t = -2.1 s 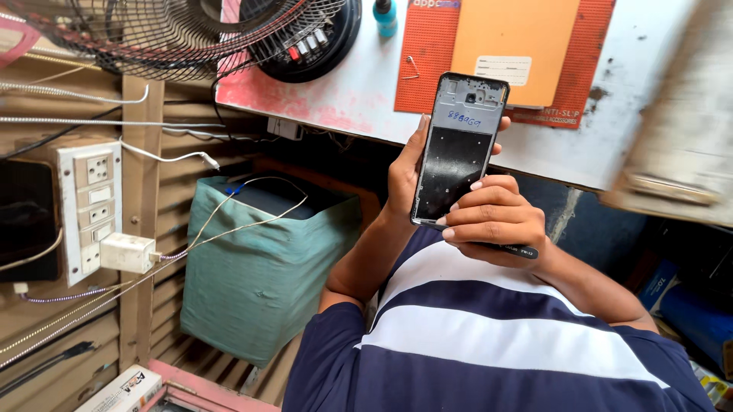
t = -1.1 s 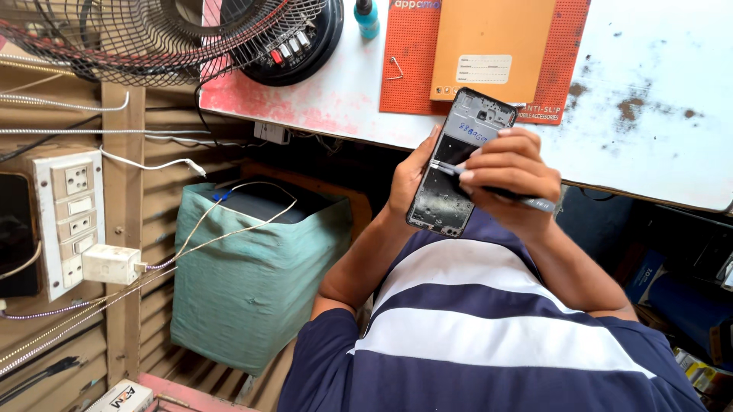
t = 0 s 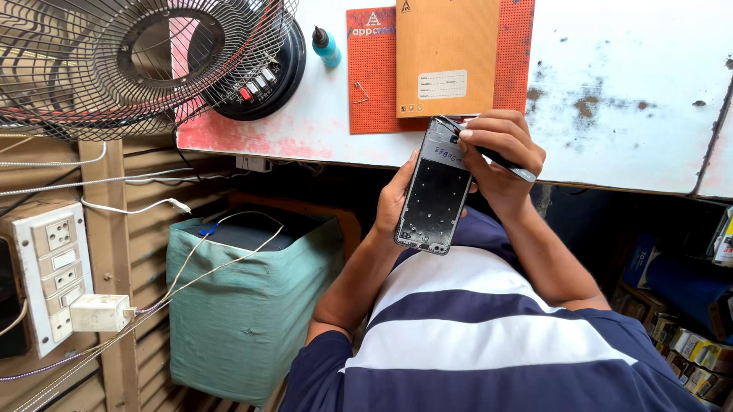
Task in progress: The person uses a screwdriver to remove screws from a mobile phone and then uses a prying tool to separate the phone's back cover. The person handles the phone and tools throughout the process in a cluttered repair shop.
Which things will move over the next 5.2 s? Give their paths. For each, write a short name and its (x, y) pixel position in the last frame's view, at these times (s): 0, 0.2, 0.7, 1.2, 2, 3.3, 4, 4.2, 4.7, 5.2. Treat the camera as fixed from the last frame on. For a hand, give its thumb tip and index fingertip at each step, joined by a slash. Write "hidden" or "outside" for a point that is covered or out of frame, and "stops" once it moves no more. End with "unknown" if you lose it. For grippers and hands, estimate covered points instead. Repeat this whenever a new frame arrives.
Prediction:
opened smartphone frame: (438, 185) (439, 186) (439, 188) (430, 190) (432, 181) (433, 165) (430, 154) stops
black tweezers: (487, 151) (489, 153) (488, 152) (481, 171) (479, 163) (460, 174) (450, 194) (450, 194) (446, 199) (445, 204)
left hand: (410, 153)/(458, 154) (410, 155)/(457, 157) (413, 152)/(461, 158) (407, 155)/(453, 161) (407, 150)/(445, 156) (408, 132)/(444, 134) (401, 121)/(447, 114) (403, 121)/(449, 115) (407, 119)/(454, 115) (411, 120)/(458, 118)
right hand: (457, 140)/(466, 135) (458, 141)/(469, 136) (458, 142)/(469, 134) (449, 160)/(457, 150) (444, 167)/(449, 160) (432, 174)/(436, 164) (422, 196)/(426, 188) (423, 196)/(427, 188) (420, 200)/(423, 192) (419, 206)/(420, 201)

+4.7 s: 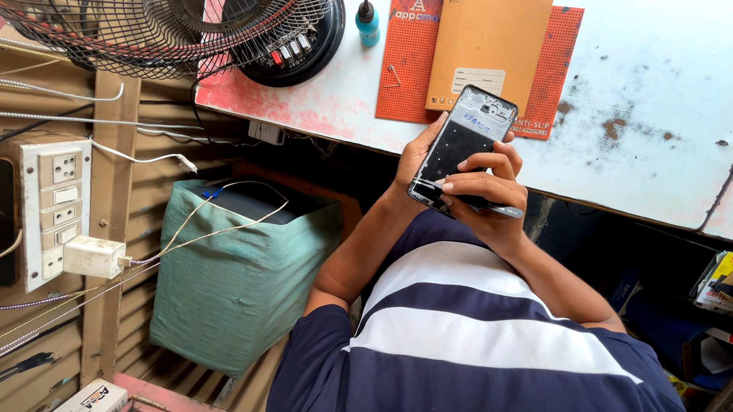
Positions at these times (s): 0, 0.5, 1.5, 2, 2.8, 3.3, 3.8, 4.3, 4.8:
opened smartphone frame: (462, 151) (462, 153) (468, 156) (470, 156) (471, 160) (471, 163) (473, 162) (472, 164) (468, 172)
black tweezers: (470, 199) (466, 205) (475, 208) (476, 209) (482, 211) (487, 212) (479, 207) (490, 195) (515, 177)
left hand: (441, 113)/(490, 117) (444, 115)/(492, 121) (446, 118)/(493, 125) (451, 118)/(500, 125) (455, 119)/(496, 133) (455, 121)/(494, 138) (456, 123)/(498, 133) (455, 126)/(485, 143) (457, 131)/(495, 151)
right hand: (442, 196)/(448, 189) (439, 203)/(442, 197) (448, 211)/(448, 202) (446, 208)/(452, 202) (456, 213)/(454, 206) (459, 214)/(458, 208) (448, 208)/(455, 199) (458, 193)/(466, 182) (486, 165)/(494, 159)

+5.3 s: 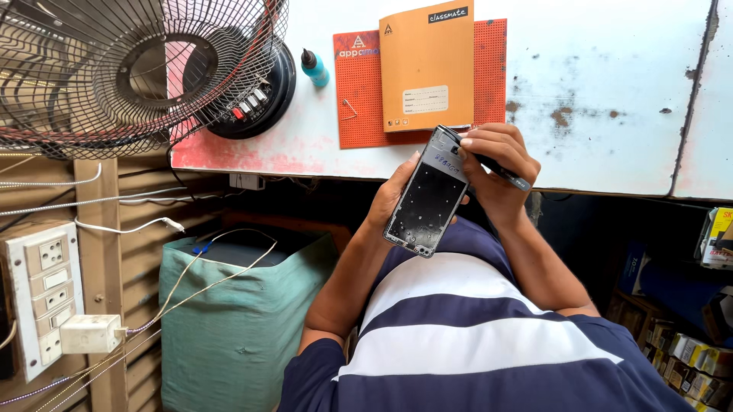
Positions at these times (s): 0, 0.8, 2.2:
black tweezers: (486, 159) (492, 164) (506, 164)
left hand: (410, 153)/(458, 163) (407, 153)/(452, 165) (414, 176)/(434, 123)
right hand: (456, 150)/(465, 143) (467, 146)/(479, 145) (484, 150)/(487, 141)

